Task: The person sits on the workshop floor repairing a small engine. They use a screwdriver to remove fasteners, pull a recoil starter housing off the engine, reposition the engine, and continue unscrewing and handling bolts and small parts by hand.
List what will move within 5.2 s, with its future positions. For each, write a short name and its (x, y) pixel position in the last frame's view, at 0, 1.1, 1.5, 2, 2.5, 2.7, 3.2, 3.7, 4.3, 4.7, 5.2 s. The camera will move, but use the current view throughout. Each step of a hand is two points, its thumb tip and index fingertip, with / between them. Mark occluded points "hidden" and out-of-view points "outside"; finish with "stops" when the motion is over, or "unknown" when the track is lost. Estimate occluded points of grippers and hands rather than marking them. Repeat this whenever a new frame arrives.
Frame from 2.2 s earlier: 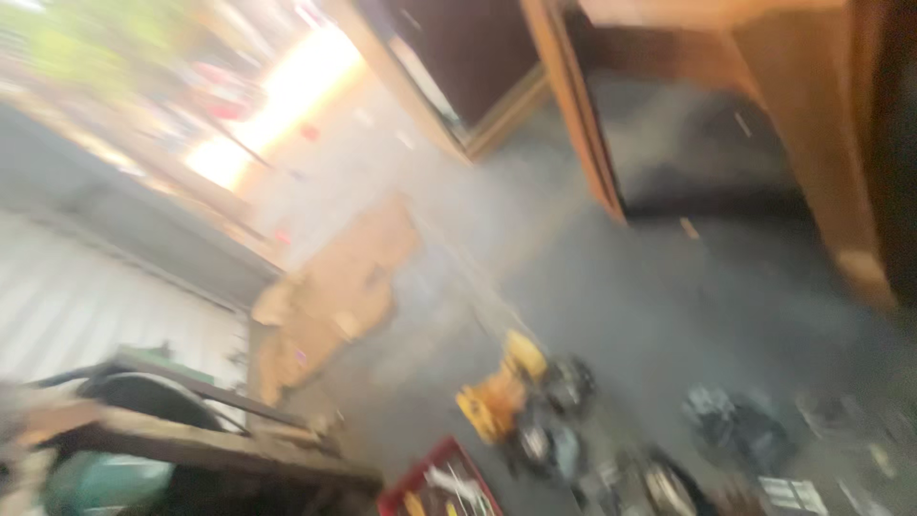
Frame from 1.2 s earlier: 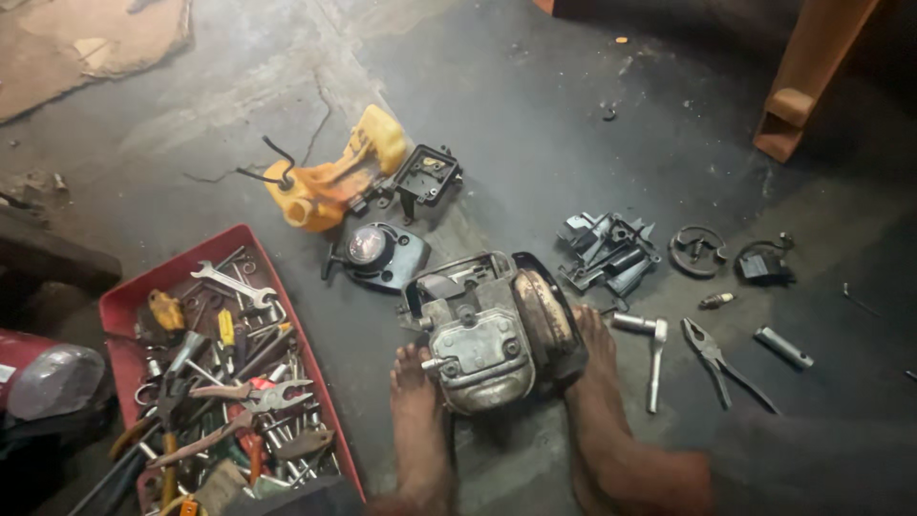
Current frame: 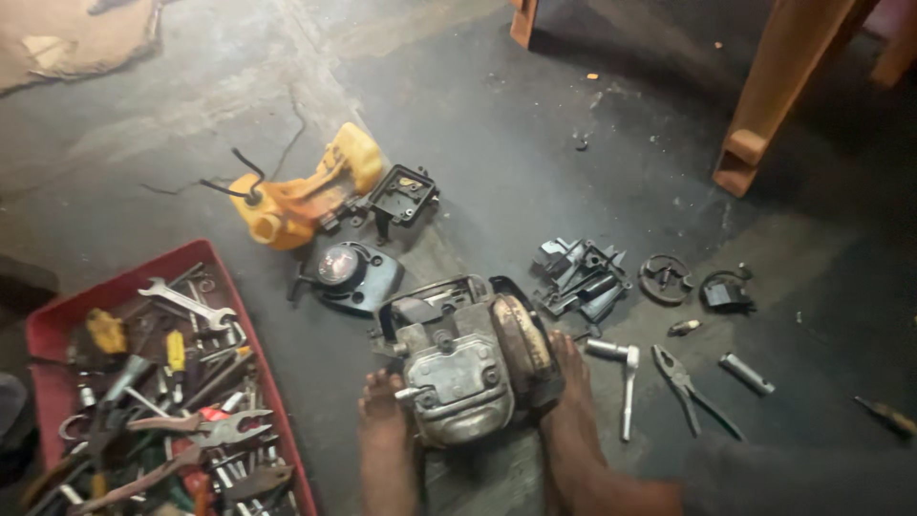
left hand: (407, 400)/(392, 362) (410, 402)/(393, 365) (402, 408)/(388, 365) (399, 415)/(392, 380) (389, 387)/(381, 358) (391, 384)/(382, 354) (390, 391)/(377, 358) (400, 401)/(386, 362) (409, 407)/(389, 361) (399, 397)/(390, 360) (408, 401)/(396, 362)
right hand: (557, 362)/(564, 342) (542, 380)/(557, 340) (540, 373)/(554, 329) (542, 372)/(548, 328) (537, 392)/(539, 345) (525, 390)/(534, 343) (531, 392)/(541, 345) (537, 385)/(547, 338) (542, 386)/(548, 342) (538, 388)/(548, 340) (544, 377)/(554, 336)

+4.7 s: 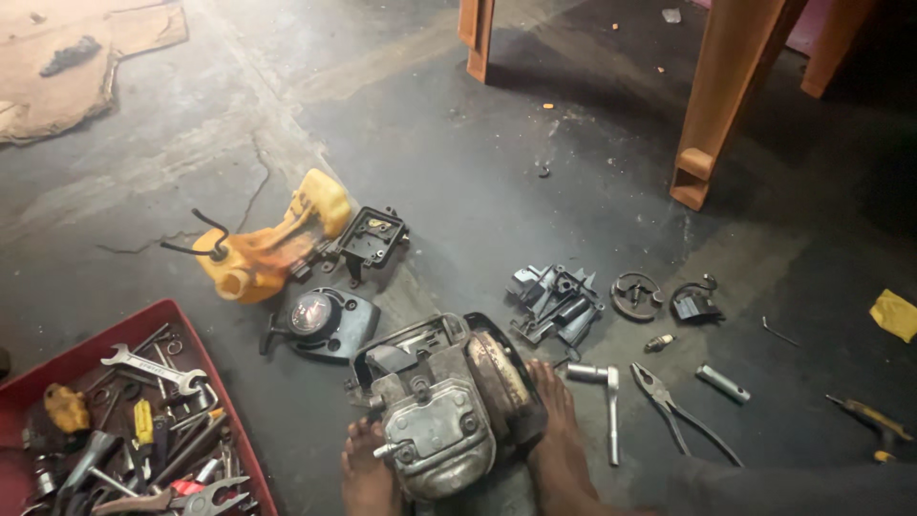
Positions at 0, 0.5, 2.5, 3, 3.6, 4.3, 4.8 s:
small grey metal engine: (446, 404) (446, 404) (446, 404) (446, 404) (446, 404) (446, 404) (472, 446)
right hand: (528, 414)/(532, 364) (531, 403)/(537, 360) outside unknown

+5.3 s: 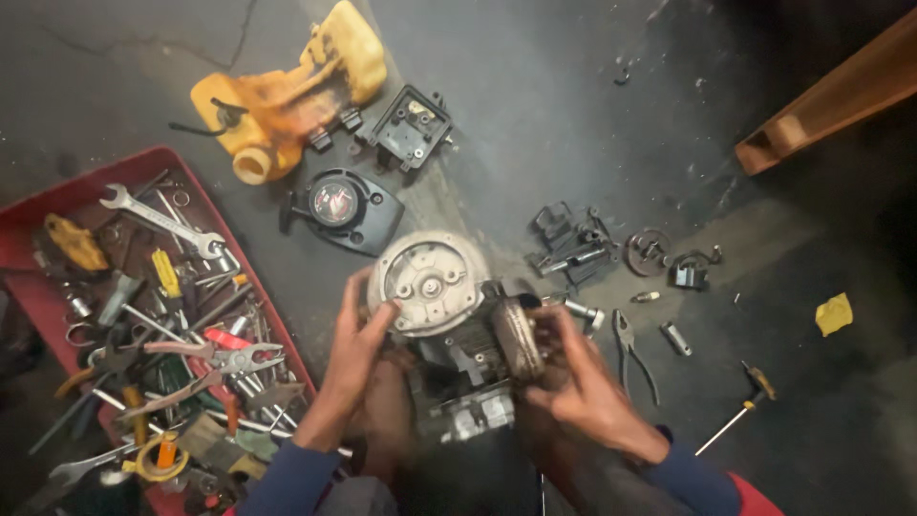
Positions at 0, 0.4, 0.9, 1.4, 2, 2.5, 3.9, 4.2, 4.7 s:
black ignition coil with lead: (691, 271) (691, 271) (691, 271) (691, 273) (568, 372) (516, 381) (515, 370) stops
left hand: (393, 303)/(384, 274) (417, 299)/(397, 253) (410, 320)/(391, 269) (411, 323)/(394, 273) (517, 401)/(515, 321) (504, 399)/(508, 356) (466, 419)/(488, 385) (468, 409)/(489, 383) (467, 405)/(481, 378)
right hand: (529, 392)/(539, 312) (514, 380)/(544, 307) (585, 336)/(597, 315) (654, 255)/(708, 235) (579, 414)/(595, 320) (540, 430)/(535, 328) (520, 397)/(518, 352) (521, 395)/(527, 349) (535, 384)/(549, 341)

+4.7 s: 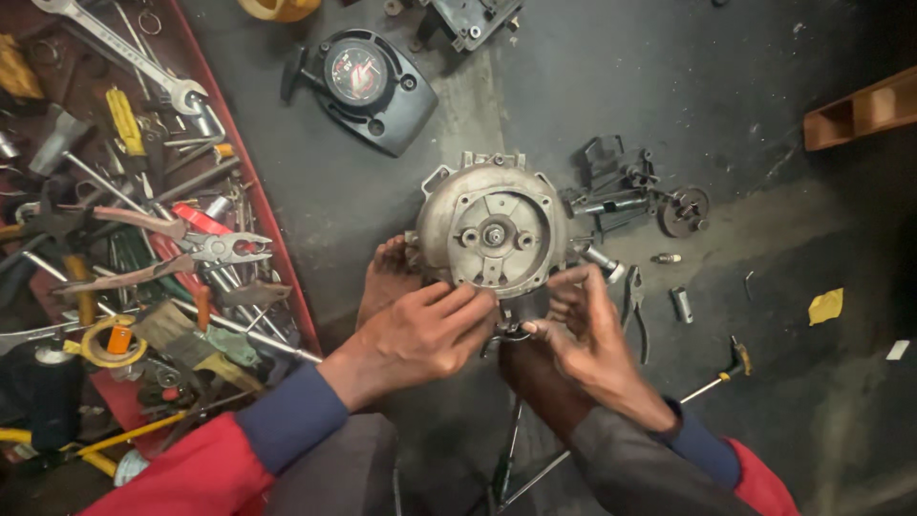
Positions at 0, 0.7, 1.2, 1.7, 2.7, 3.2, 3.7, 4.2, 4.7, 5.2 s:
black ignition coil with lead: (521, 308) (526, 308) (530, 312) (528, 312) (592, 325) (590, 324) (587, 320) (577, 325) (518, 320) (523, 317)
left hand: (466, 337)/(486, 312) (468, 334)/(492, 306) (470, 343)/(499, 317) (468, 353)/(496, 323) (472, 263)/(505, 246) (458, 263)/(497, 237) (473, 253)/(500, 215) (469, 252)/(479, 210) (425, 348)/(467, 306) (453, 347)/(491, 315)
right hand: (532, 327)/(555, 286) (534, 325)/(558, 284) (544, 332)/(561, 288) (534, 339)/(555, 287) (585, 350)/(600, 297) (581, 345)/(599, 295) (577, 339)/(597, 289) (570, 346)/(588, 294) (513, 349)/(527, 292) (515, 344)/(550, 289)

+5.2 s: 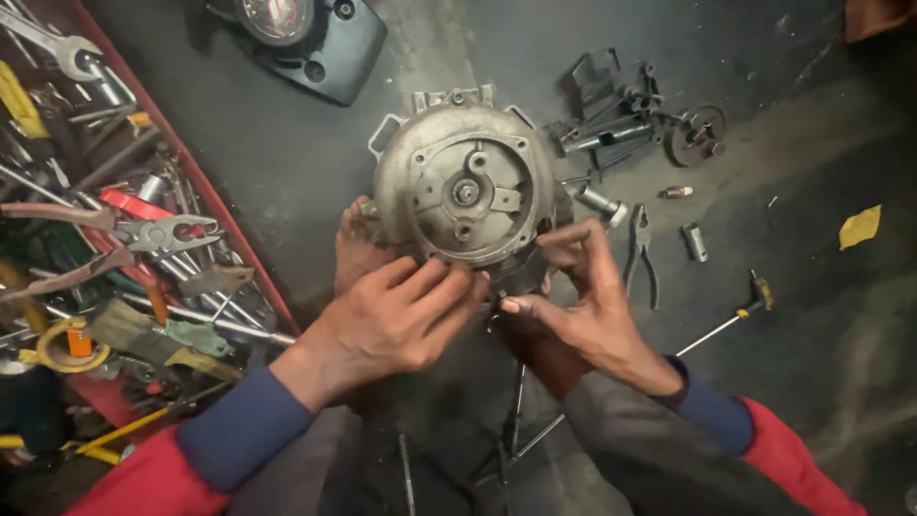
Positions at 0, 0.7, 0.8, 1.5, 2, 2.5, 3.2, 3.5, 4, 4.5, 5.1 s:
right hand: (511, 303)/(545, 240) (505, 294)/(542, 241) (504, 292)/(542, 239) (504, 292)/(535, 248) (509, 293)/(542, 269) (512, 293)/(546, 273) (517, 292)/(544, 252) (525, 292)/(543, 250) (524, 291)/(527, 267) (534, 308)/(517, 276) (524, 301)/(516, 270)

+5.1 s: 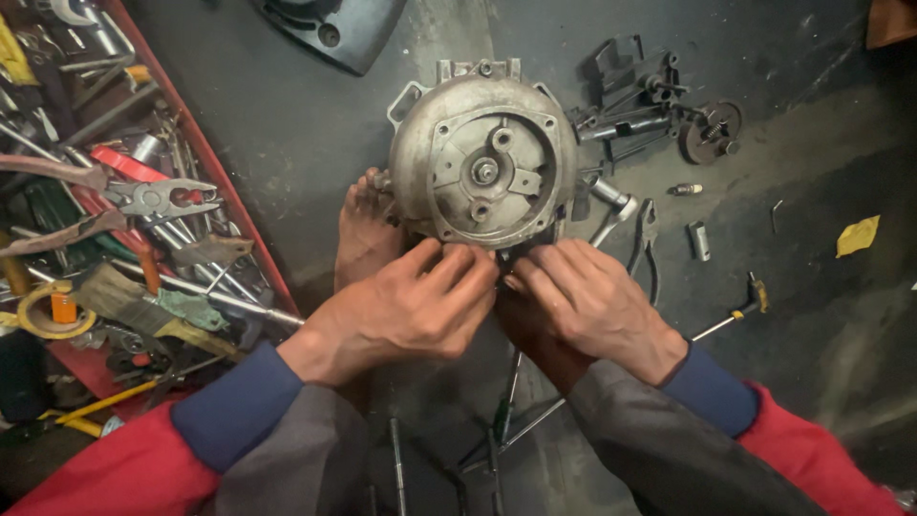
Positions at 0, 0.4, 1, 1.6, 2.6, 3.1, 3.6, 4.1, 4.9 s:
black ignition coil with lead: (509, 259) (507, 259) (499, 264) (491, 264) (425, 243) (499, 257) (523, 251) (530, 255) (533, 254)
small L-shaped hex key: (774, 214) (774, 214) (774, 214) (774, 214) (698, 224) (656, 231) (566, 283) (539, 271) (527, 283)
left hand: (457, 299)/(474, 264) (460, 298)/(470, 269) (433, 307)/(465, 275) (414, 305)/(448, 263) (361, 268)/(385, 238) (427, 290)/(456, 248) (456, 288)/(475, 251) (469, 287)/(486, 250) (469, 291)/(487, 249)
right hand: (526, 291)/(521, 259) (529, 291)/(521, 258) (564, 271)/(583, 261) (629, 234)/(640, 223) (778, 184)/(794, 161) (666, 252)/(674, 224) (594, 322)/(576, 277) (579, 296)/(564, 261) (543, 314)/(530, 299)

